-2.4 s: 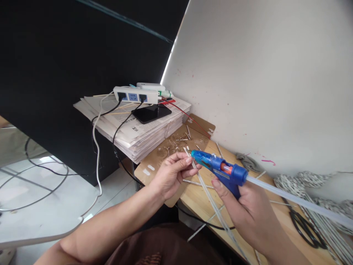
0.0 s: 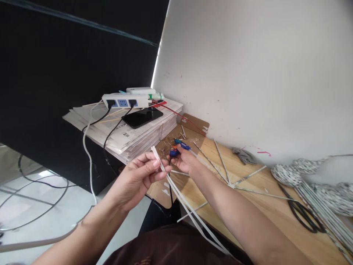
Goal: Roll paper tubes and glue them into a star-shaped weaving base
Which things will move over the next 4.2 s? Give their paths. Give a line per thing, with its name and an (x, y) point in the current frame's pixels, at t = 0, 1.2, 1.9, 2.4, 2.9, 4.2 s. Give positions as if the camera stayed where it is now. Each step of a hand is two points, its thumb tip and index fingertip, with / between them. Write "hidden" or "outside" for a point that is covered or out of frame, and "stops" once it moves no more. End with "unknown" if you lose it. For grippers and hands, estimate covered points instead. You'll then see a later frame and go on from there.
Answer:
pair of white paper tubes: (189, 208) (203, 206) (237, 230) (241, 233) (238, 234) (240, 232)
left hand: (161, 163)/(159, 161) (184, 164)/(181, 163) (214, 177)/(208, 176) (212, 174)/(206, 172) stops
right hand: (178, 146)/(174, 149) (186, 153)/(183, 157) (211, 170)/(208, 170) (216, 175)/(216, 173) (215, 174)/(213, 175) (215, 174)/(212, 174)

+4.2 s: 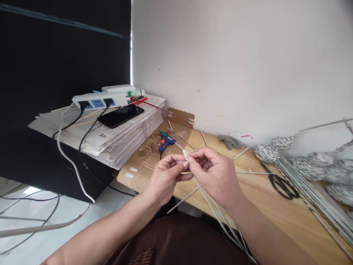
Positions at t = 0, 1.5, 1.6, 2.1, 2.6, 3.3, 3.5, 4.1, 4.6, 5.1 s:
left hand: (189, 162)/(186, 162) (189, 166)/(187, 163) (188, 165)/(187, 162) (182, 161)/(182, 157) (180, 162)/(179, 161) (181, 165)/(179, 165) (181, 165)/(179, 165) (182, 170)/(179, 167) (182, 171)/(179, 169) (182, 171)/(183, 167)
right hand: (191, 160)/(189, 161) (187, 160)/(187, 156) (188, 160)/(188, 155) (188, 165)/(187, 159) (184, 168)/(184, 162) (185, 171)/(185, 171) (185, 172)/(185, 172) (185, 173)/(184, 172) (185, 174)/(185, 174) (186, 175)/(186, 175)

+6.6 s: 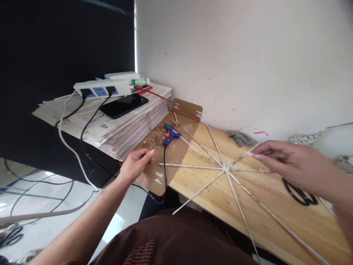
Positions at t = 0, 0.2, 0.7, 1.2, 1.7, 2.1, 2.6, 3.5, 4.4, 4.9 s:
pair of white paper tubes: (324, 202) (319, 190) (334, 201) (320, 204) (327, 204) (341, 217) (335, 203) (305, 190) stops
right hand: (255, 156)/(255, 154) (235, 158)/(234, 160) (231, 161)/(229, 162) (231, 158)/(228, 158) (236, 155)/(232, 154) (225, 156)/(223, 156) (226, 148)/(222, 148) (259, 149)/(255, 149) outside outside/(347, 193)

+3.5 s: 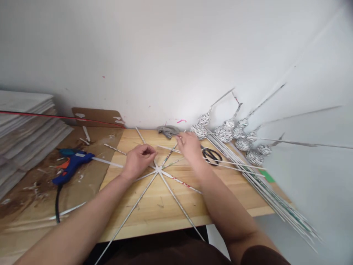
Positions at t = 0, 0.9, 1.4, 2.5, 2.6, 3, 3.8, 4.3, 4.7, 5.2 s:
left hand: (156, 151)/(154, 151) (155, 150)/(152, 151) (153, 147)/(153, 148) (151, 143)/(146, 140) (151, 143)/(146, 140) (151, 144)/(148, 142) (152, 145)/(150, 142) (148, 141)/(150, 142) (149, 144)/(154, 144) (150, 145)/(156, 146)
right hand: (178, 137)/(177, 137) (236, 138)/(233, 139) (234, 145)/(232, 144) (148, 143)/(150, 144) (149, 142)/(151, 145) (150, 144)/(151, 146) (150, 147)/(153, 147) (151, 141)/(151, 142) (152, 145)/(149, 145) (154, 141)/(154, 144)

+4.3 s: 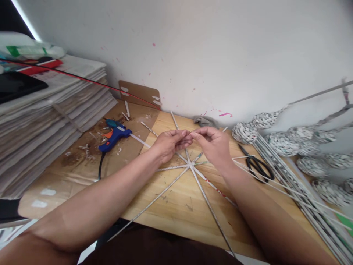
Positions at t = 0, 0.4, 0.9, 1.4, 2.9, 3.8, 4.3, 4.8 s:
pair of white paper tubes: (265, 179) (265, 179) (265, 179) (265, 179) (265, 179) (264, 181) (271, 173) (277, 177)
grey cloth rag: (206, 121) (206, 121) (206, 121) (206, 121) (203, 124) (175, 126) (187, 134) (187, 136)
left hand: (187, 132)/(189, 134) (186, 135)/(193, 137) (187, 137)/(196, 140) (184, 125)/(181, 133) (183, 128)/(184, 123) (179, 122)/(170, 117) (177, 131)/(183, 122) (188, 132)/(185, 123)
right hand: (193, 133)/(192, 134) (192, 137)/(188, 136) (194, 134)/(193, 136) (168, 260)/(181, 246) (209, 124)/(208, 123) (205, 144)/(206, 145) (212, 140)/(210, 138) (208, 142)/(205, 141)

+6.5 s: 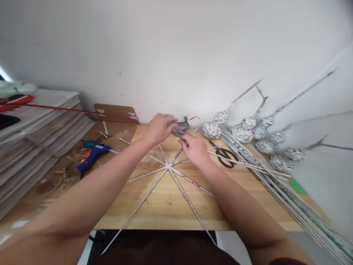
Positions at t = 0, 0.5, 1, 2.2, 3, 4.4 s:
pair of white paper tubes: (232, 160) (227, 164) (181, 157) (222, 200) (219, 197) (218, 197)
left hand: (177, 126)/(180, 122) (165, 140)/(163, 142) (121, 133)/(121, 136) (167, 157)/(165, 161) (165, 156)/(163, 160) (161, 150)/(163, 155)
right hand: (181, 141)/(180, 142) (178, 149)/(178, 145) (251, 158)/(251, 152) (176, 165)/(175, 166) (174, 167)/(173, 167) (177, 164)/(174, 163)

